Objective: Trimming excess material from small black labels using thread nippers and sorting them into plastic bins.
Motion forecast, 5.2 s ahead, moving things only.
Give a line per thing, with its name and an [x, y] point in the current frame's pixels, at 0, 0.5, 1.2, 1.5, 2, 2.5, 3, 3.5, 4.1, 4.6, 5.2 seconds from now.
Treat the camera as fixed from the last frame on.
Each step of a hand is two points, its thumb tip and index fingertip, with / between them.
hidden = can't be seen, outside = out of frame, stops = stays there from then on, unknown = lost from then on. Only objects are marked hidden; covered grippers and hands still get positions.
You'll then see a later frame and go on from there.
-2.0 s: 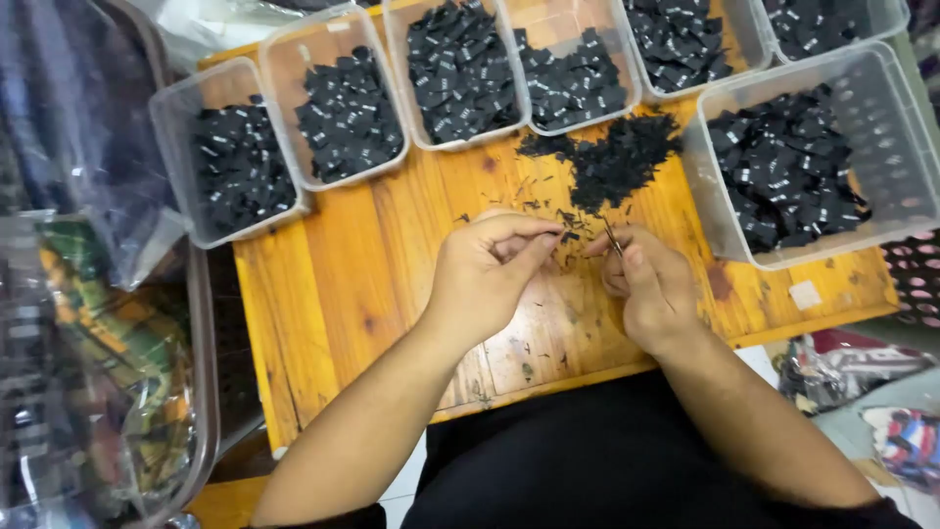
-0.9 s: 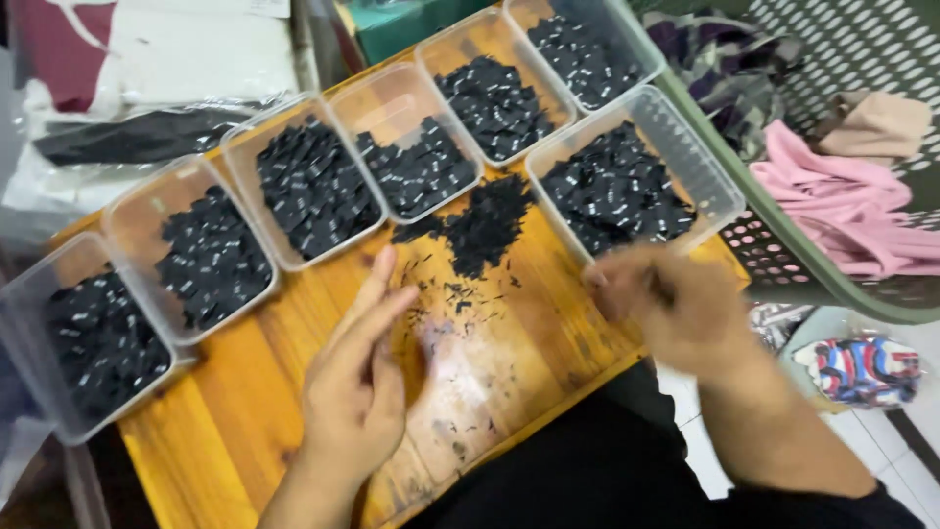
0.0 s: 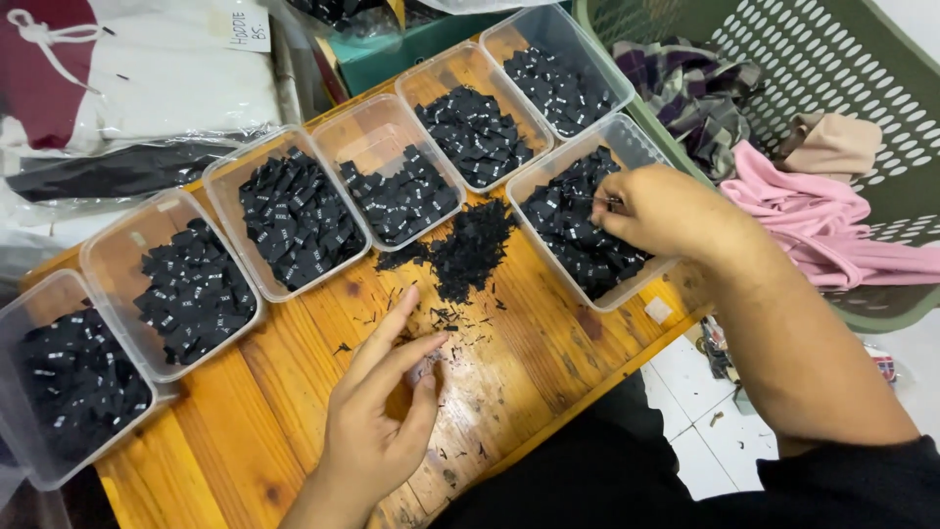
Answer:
black and silver thread nippers: [613, 203] [641, 213] [497, 349] [491, 346] [496, 339] [495, 328] [479, 332] [467, 337] [467, 360] stops
small black label: hidden [585, 245] [443, 377] [439, 360] [440, 355] [440, 353] [424, 351] [423, 343] [419, 348] stops
left hand: [427, 375]/[444, 335] [433, 371]/[450, 354] [428, 374]/[441, 350] [427, 361]/[430, 351] [428, 365]/[430, 353] [425, 369]/[427, 351] [417, 360]/[420, 348] [417, 358]/[418, 337] [415, 357]/[420, 344] [419, 359]/[421, 352] [416, 359]/[418, 352]
right hand: [594, 219]/[598, 216] [584, 243]/[591, 241] [453, 376]/[454, 364] [446, 363]/[446, 342] [461, 360]/[458, 344] [462, 347]/[455, 348] [488, 339]/[464, 346] [478, 351]/[463, 314] [451, 365]/[448, 345] [457, 362]/[453, 346] [460, 365]/[457, 349]

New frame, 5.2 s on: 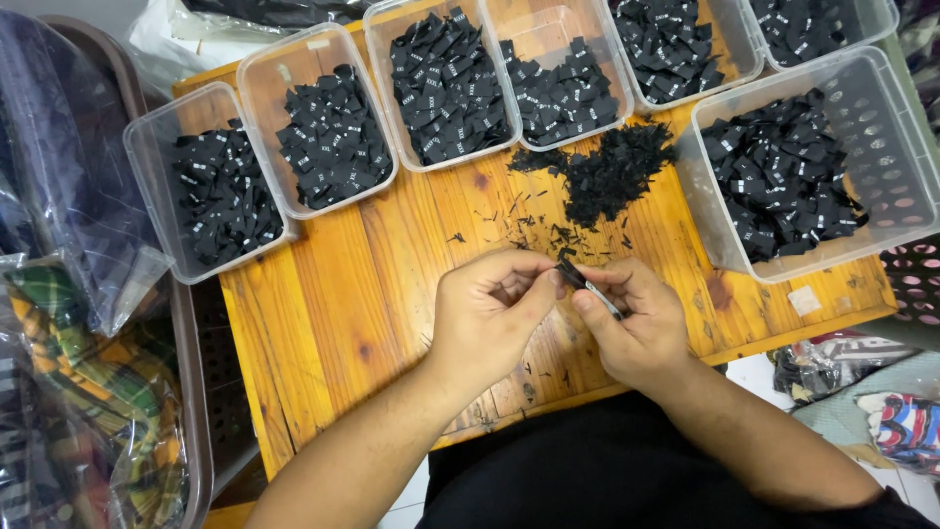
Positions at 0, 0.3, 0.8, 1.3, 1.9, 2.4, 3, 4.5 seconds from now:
black and silver thread nippers: [590, 289] [591, 289] [591, 289] [591, 289] [591, 285] [590, 292] [590, 289] [628, 268]
small black label: [558, 269] [558, 269] [557, 267] [559, 265] [561, 266] [561, 270] [559, 268] [582, 265]
left hand: [554, 272]/[560, 266] [554, 272]/[559, 266] [555, 273]/[561, 262] [552, 271]/[558, 262] [554, 273]/[559, 265] [555, 277]/[562, 276] [552, 272]/[560, 263] [543, 274]/[579, 247]
right hand: [581, 293]/[581, 276] [581, 290]/[582, 272] [580, 287]/[582, 271] [581, 289]/[581, 276] [596, 287]/[593, 272] [582, 290]/[580, 277] [580, 291]/[578, 276] [603, 279]/[602, 252]

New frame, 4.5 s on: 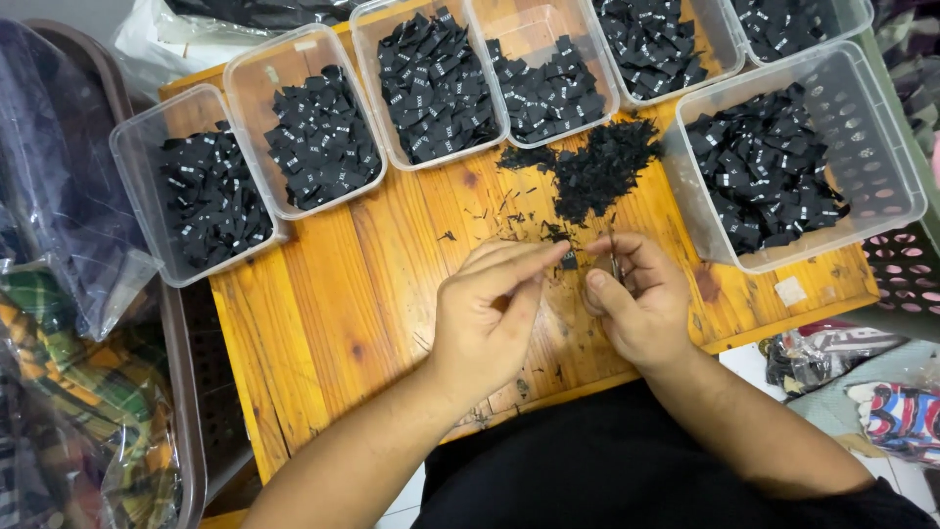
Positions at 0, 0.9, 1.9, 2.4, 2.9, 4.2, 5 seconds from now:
black and silver thread nippers: [615, 262] [612, 259] [574, 278] [572, 280] [573, 281] [573, 281] [596, 250]
small black label: [568, 257] [562, 273] [548, 257] [549, 259] [549, 262] [551, 263] [541, 253]
left hand: [531, 267]/[565, 240] [557, 280]/[557, 272] [541, 263]/[543, 248] [541, 268]/[542, 255] [543, 270]/[545, 260] [544, 272]/[545, 260] [515, 255]/[539, 237]
right hand: [591, 273]/[590, 246] [582, 270]/[572, 261] [583, 286]/[579, 274] [576, 288]/[572, 276] [577, 287]/[571, 278] [580, 285]/[573, 276] [609, 259]/[598, 244]

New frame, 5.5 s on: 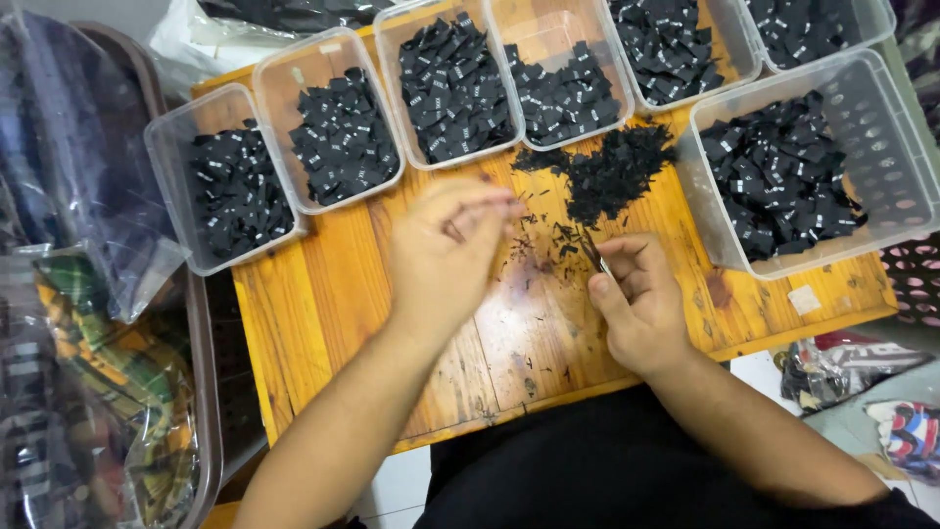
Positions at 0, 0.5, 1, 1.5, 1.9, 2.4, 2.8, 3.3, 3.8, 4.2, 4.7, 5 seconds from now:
black and silver thread nippers: [599, 260] [604, 269] [589, 287] [785, 276] [821, 147] [804, 143] [821, 149] [849, 162] [915, 174] outside [684, 278] [626, 271]
small black label: hidden hidden hidden hidden hidden hidden hidden hidden [872, 168] [878, 213] [634, 272] [592, 278]
left hand: [501, 210]/[513, 196] [440, 134]/[442, 85] [570, 269]/[579, 253] [603, 260]/[619, 180] [642, 288]/[660, 253] [646, 292]/[664, 260] [665, 291]/[685, 265] [807, 191]/[839, 175] [859, 184]/[863, 164] [858, 230]/[880, 217] [634, 277]/[646, 258] [592, 281]/[600, 265]
right hand: [601, 271]/[602, 246] [589, 275]/[600, 250] [555, 296]/[577, 269] [743, 256]/[739, 218] [807, 157]/[795, 139] [788, 155]/[797, 136] [798, 157]/[791, 152] [829, 160]/[814, 152] [882, 176]/[863, 181] [898, 221]/[888, 222] [646, 274]/[645, 277] [643, 283]/[611, 262]

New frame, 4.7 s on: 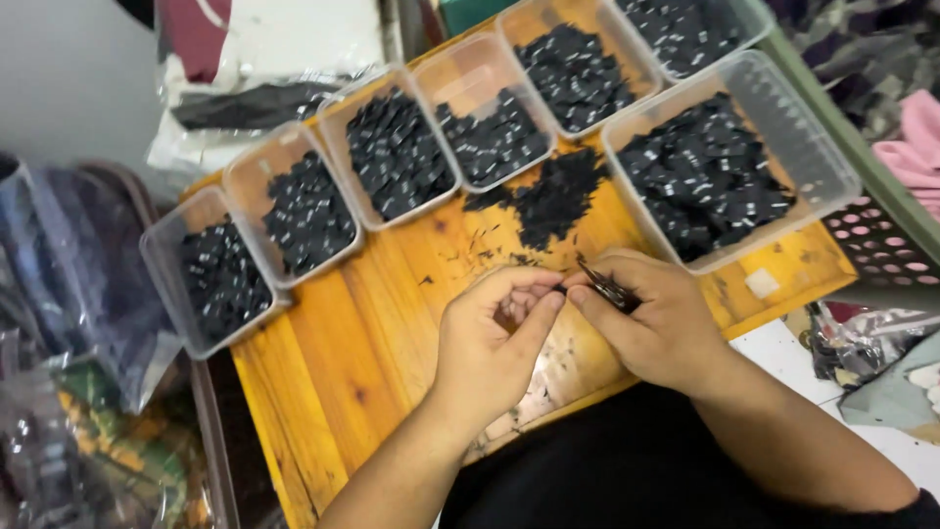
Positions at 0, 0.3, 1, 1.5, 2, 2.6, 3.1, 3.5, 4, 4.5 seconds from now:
black and silver thread nippers: [608, 287] [563, 287] [581, 311] stops
small black label: [560, 289] [523, 301] [531, 298] [538, 304] [537, 306] [538, 306] [535, 306] [534, 304] [528, 300] [536, 306]
left hand: [558, 294]/[564, 276] [524, 304]/[526, 288] [531, 303]/[531, 291] [536, 303]/[536, 296] [542, 309]/[539, 305] [540, 310]/[540, 307] [538, 310]/[536, 308] [533, 310]/[536, 309] [526, 306]/[530, 304] [534, 309]/[537, 309]
right hand: [572, 289]/[574, 291] [578, 296]/[550, 280] [575, 316]/[568, 295] [573, 320]/[571, 305] [569, 321]/[570, 309] [566, 321]/[569, 311] [567, 318]/[568, 307] stops

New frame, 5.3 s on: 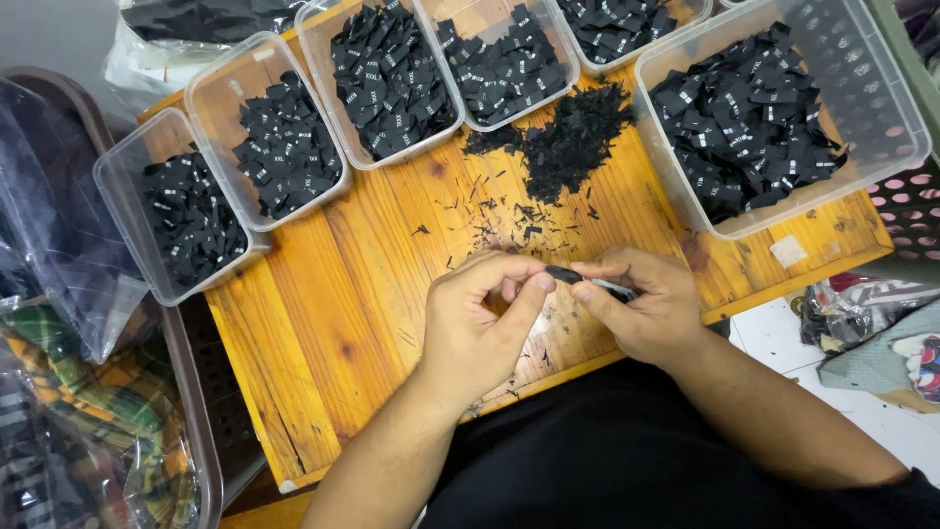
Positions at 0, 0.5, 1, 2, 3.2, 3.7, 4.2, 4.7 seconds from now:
left hand: [545, 275]/[549, 274] [546, 278]/[550, 280] [540, 271]/[548, 260] [542, 271]/[546, 265] [538, 271]/[544, 261] [538, 270]/[540, 247] [540, 269]/[543, 260] [541, 273]/[546, 269]

